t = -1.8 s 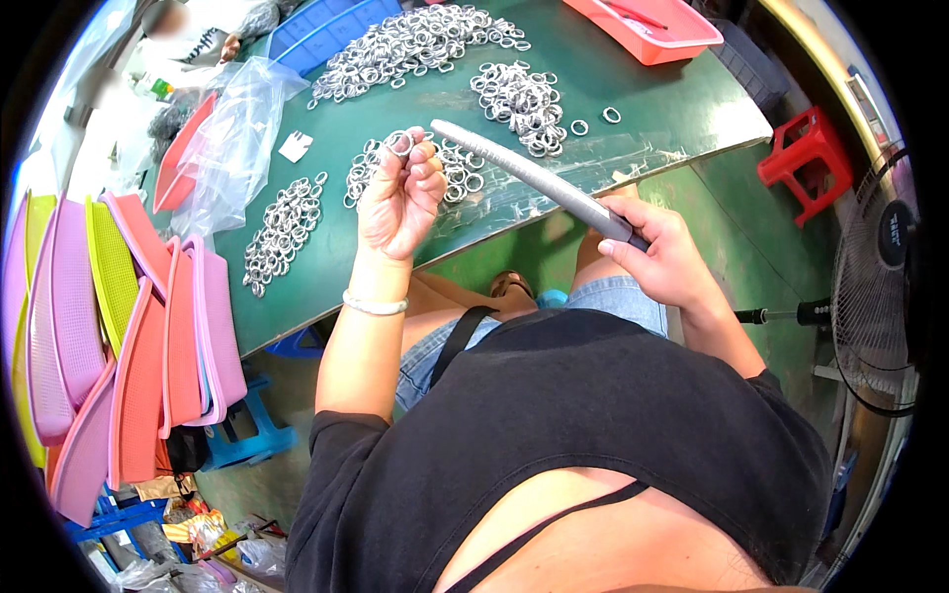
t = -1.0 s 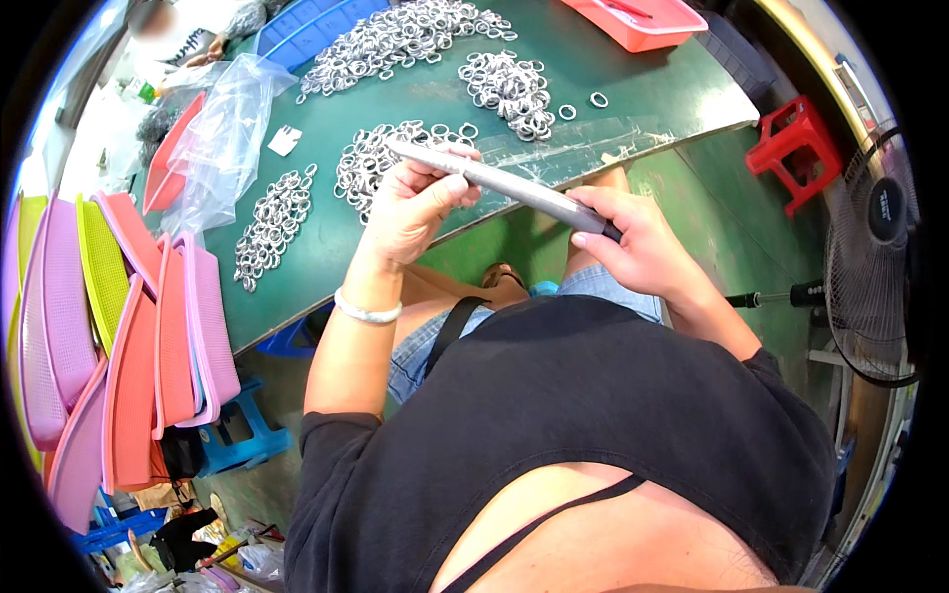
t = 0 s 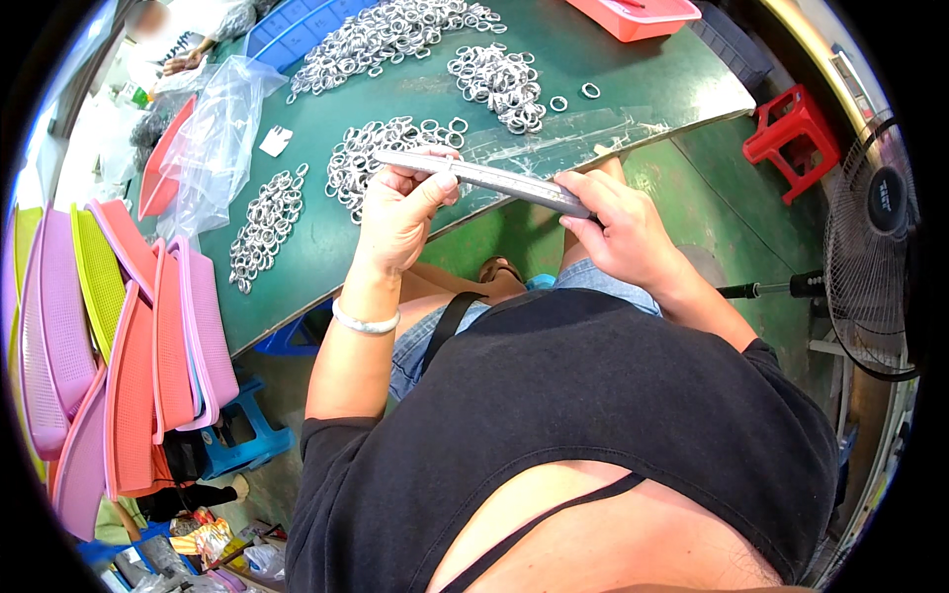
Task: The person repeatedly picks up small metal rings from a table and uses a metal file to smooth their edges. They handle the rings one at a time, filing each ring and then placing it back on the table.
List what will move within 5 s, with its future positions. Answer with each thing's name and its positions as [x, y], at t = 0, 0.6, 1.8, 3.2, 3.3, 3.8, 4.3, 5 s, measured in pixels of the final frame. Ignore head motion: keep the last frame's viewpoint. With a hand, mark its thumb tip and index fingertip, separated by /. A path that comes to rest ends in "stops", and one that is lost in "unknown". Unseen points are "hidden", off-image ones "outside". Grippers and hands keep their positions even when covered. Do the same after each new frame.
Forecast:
tapered metal rod with dark handle: [489, 178] [488, 177] [486, 180] [481, 179] [481, 179] [523, 177] [527, 175] [559, 102]
small silver ring: [452, 168] [448, 165] [455, 173] [454, 172] [452, 170] [324, 186] [287, 216] hidden
left hand: [447, 177]/[450, 152] [439, 176]/[448, 153] [455, 179]/[454, 156] [453, 188]/[453, 158] [452, 186]/[450, 156] [304, 199]/[329, 173] [265, 234]/[294, 209] [312, 136]/[302, 135]
right hand: [572, 222]/[562, 180] [565, 228]/[556, 188] [571, 222]/[562, 181] [562, 223]/[552, 181] [562, 226]/[552, 182] [587, 234]/[575, 199] [586, 230]/[574, 197] [585, 170]/[579, 144]

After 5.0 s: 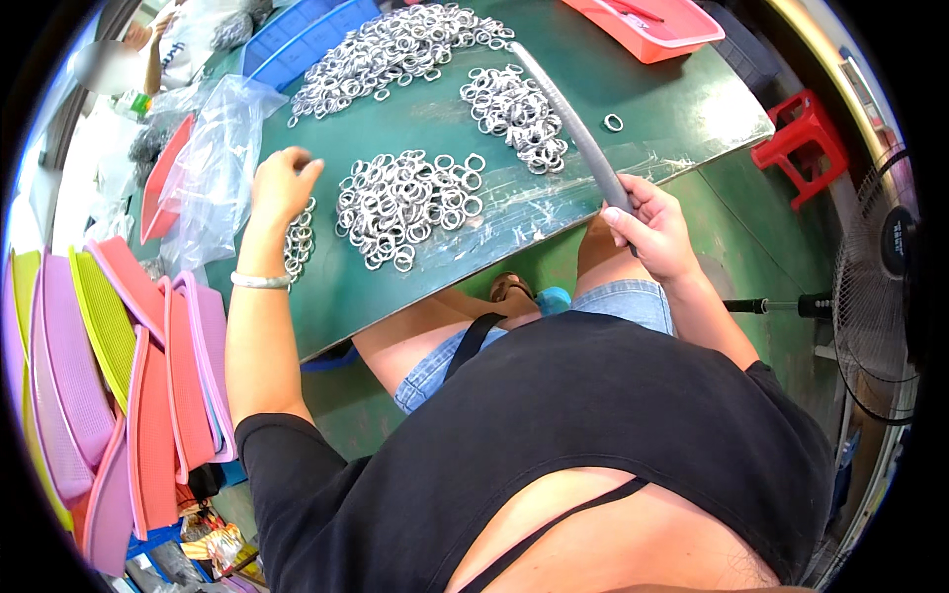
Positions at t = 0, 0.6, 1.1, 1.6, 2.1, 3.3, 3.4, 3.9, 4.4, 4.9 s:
tapered metal rod with dark handle: [581, 136] [558, 140] [557, 140] [540, 167] [522, 168] [530, 177] [533, 177] [568, 150] [565, 151] [536, 169]
small silver ring: hidden hidden [474, 155] [447, 114] [494, 155] [431, 145] [425, 145] hidden hidden hidden
left hand: [319, 164]/[307, 162] [463, 139]/[463, 128] [475, 160]/[468, 145] [433, 113]/[433, 106] [501, 173]/[479, 115] [442, 157]/[430, 134] [439, 157]/[425, 134] [447, 185]/[439, 166] [487, 159]/[481, 143] [471, 149]/[479, 128]
right hand: [607, 212]/[600, 181] [600, 220]/[590, 184] [599, 220]/[590, 184] [597, 230]/[586, 194] [587, 221]/[584, 183] [600, 225]/[595, 186] [603, 225]/[598, 186] [613, 214]/[612, 179] [610, 214]/[611, 178] [595, 230]/[585, 193]

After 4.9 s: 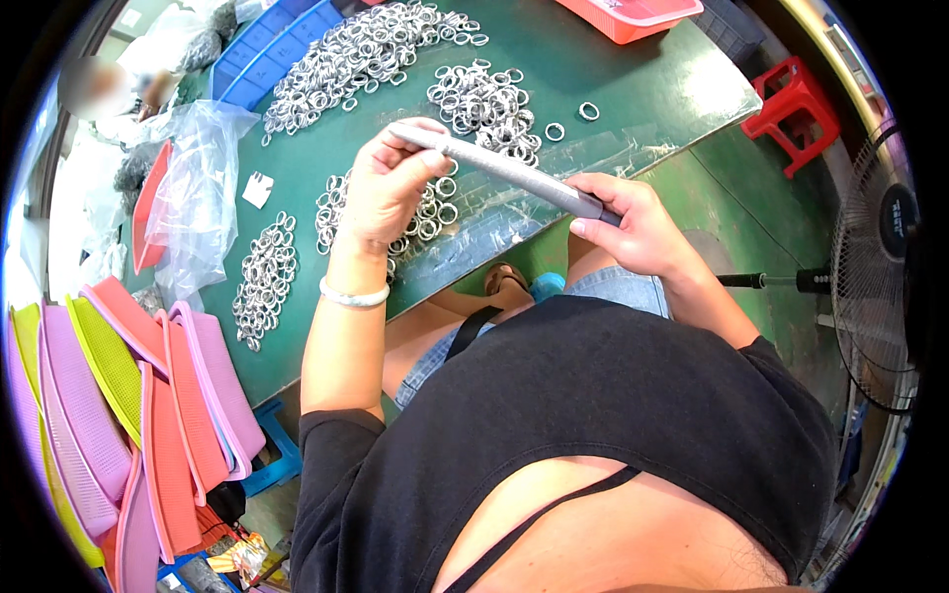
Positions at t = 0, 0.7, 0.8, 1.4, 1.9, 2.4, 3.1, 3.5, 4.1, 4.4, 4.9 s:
tapered metal rod with dark handle: [509, 169] [490, 178] [488, 178] [543, 144] [545, 143] [532, 154] [508, 159] [496, 155] [486, 158] [488, 163] [514, 168]
small silver ring: [445, 145] [457, 172] [454, 171] [430, 123] [425, 104] [432, 115] [473, 147] [462, 146] [455, 151] [453, 155] [296, 168]
left hand: [437, 159]/[444, 134] [458, 188]/[458, 155] [448, 178]/[448, 150] [443, 133]/[432, 126] [424, 103]/[429, 97] [428, 119]/[426, 90] [473, 157]/[421, 104] [464, 161]/[419, 104] [453, 160]/[452, 129] [449, 168]/[450, 137] [302, 172]/[295, 166]
right hand: [575, 227]/[562, 189] [572, 220]/[561, 183] [572, 222]/[558, 182] [598, 205]/[595, 168] [600, 203]/[595, 169] [600, 207]/[592, 169] [582, 206]/[577, 169] [580, 203]/[572, 164] [570, 205]/[564, 165] [569, 211]/[557, 172] [584, 218]/[570, 180]

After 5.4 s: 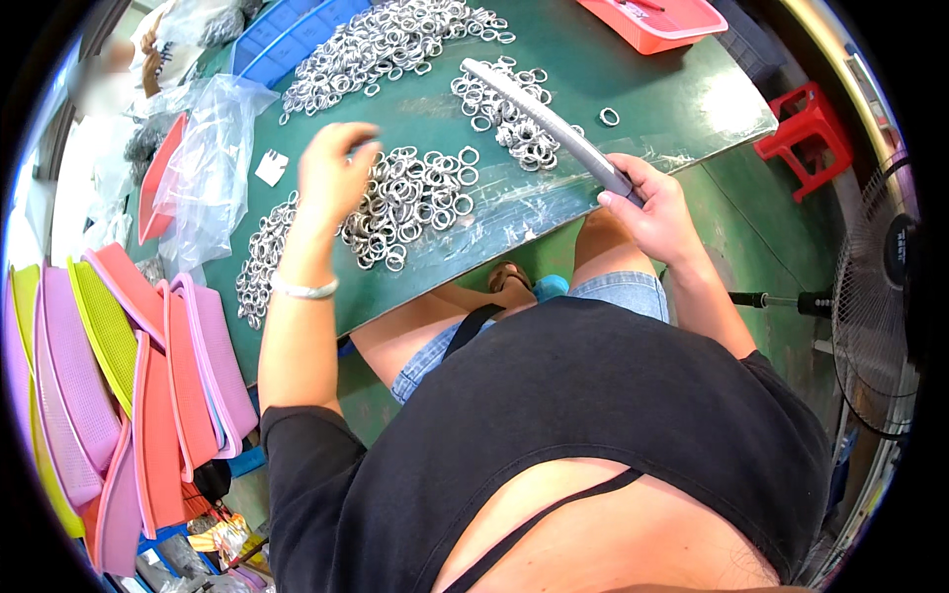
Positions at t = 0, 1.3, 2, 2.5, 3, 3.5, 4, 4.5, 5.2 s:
tapered metal rod with dark handle: [560, 130] [543, 154] [519, 157] [513, 159] [516, 161] [512, 163] [512, 166] [515, 169] [552, 161]
small silver ring: hidden [455, 112] [491, 145] [481, 147] [446, 130] [466, 146] [465, 149] [465, 151] [361, 142]
left hand: [370, 150]/[369, 135] [442, 116]/[456, 102] [480, 158]/[488, 129] [481, 148]/[476, 131] [441, 139]/[439, 104] [463, 160]/[453, 115] [460, 163]/[465, 143] [459, 166]/[459, 143] [334, 146]/[379, 142]
right hand: [602, 197]/[599, 163] [601, 215]/[596, 175] [593, 211]/[588, 170] [591, 208]/[584, 169] [589, 222]/[579, 180] [593, 216]/[585, 175] [591, 217]/[584, 176] [591, 223]/[587, 182] [617, 228]/[609, 188]

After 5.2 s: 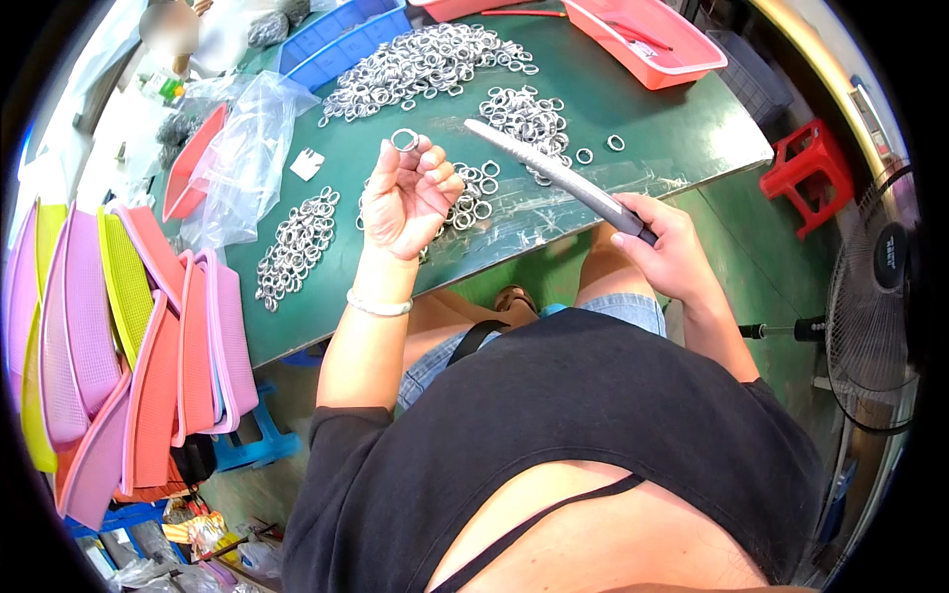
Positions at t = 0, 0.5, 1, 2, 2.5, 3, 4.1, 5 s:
tapered metal rod with dark handle: [564, 176] [569, 180] [547, 200] [512, 193] [507, 193] [519, 200] [573, 190] [556, 203]
small silver ring: [403, 141] [397, 154] [440, 169] [482, 185] [478, 185] [417, 166] [425, 183] [666, 141]
left hand: [379, 142]/[419, 143] [369, 152]/[410, 165] [421, 168]/[441, 177] [473, 197]/[481, 184] [467, 192]/[475, 179] [411, 169]/[422, 166] [432, 191]/[421, 169] [660, 151]/[663, 131]
right hand: [618, 238]/[613, 202] [624, 245]/[619, 210] [618, 249]/[617, 208] [591, 242]/[584, 205] [580, 243]/[578, 205] [589, 251]/[586, 213] [616, 251]/[618, 215] [597, 257]/[598, 223]

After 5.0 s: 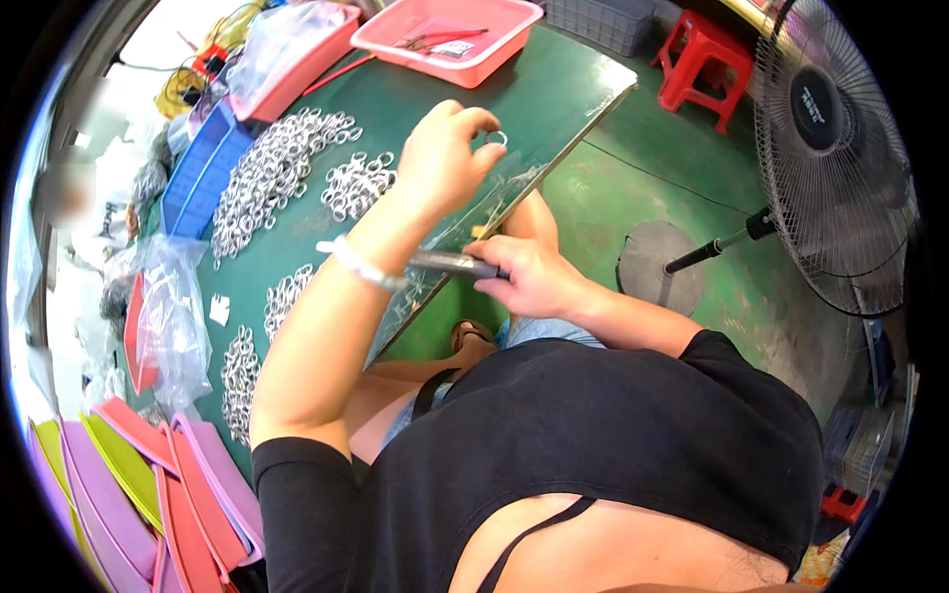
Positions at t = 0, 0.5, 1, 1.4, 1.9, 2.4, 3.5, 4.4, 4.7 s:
tapered metal rod with dark handle: [421, 258] [410, 258] [434, 220] [435, 214] [521, 116] [540, 93] [555, 99] [435, 220] [403, 241]
small silver ring: [495, 141] [531, 128] stops
small silver ring: hidden hidden hidden hidden [335, 211] [331, 219] [330, 219] [285, 227] [276, 250]
left hand: [497, 152]/[491, 130] [439, 106]/[437, 86] [311, 227]/[312, 217] [350, 219]/[340, 216] [336, 219]/[330, 213] [330, 223]/[329, 216] [324, 221]/[324, 220] [271, 238]/[282, 211] [265, 258]/[273, 238]
right hand: [484, 289]/[471, 255] [480, 287]/[467, 255] [492, 267]/[478, 235] [493, 266]/[480, 236] [545, 201]/[540, 173] [561, 164]/[551, 145] [560, 162]/[551, 144] [513, 273]/[486, 243] [486, 283]/[460, 256]

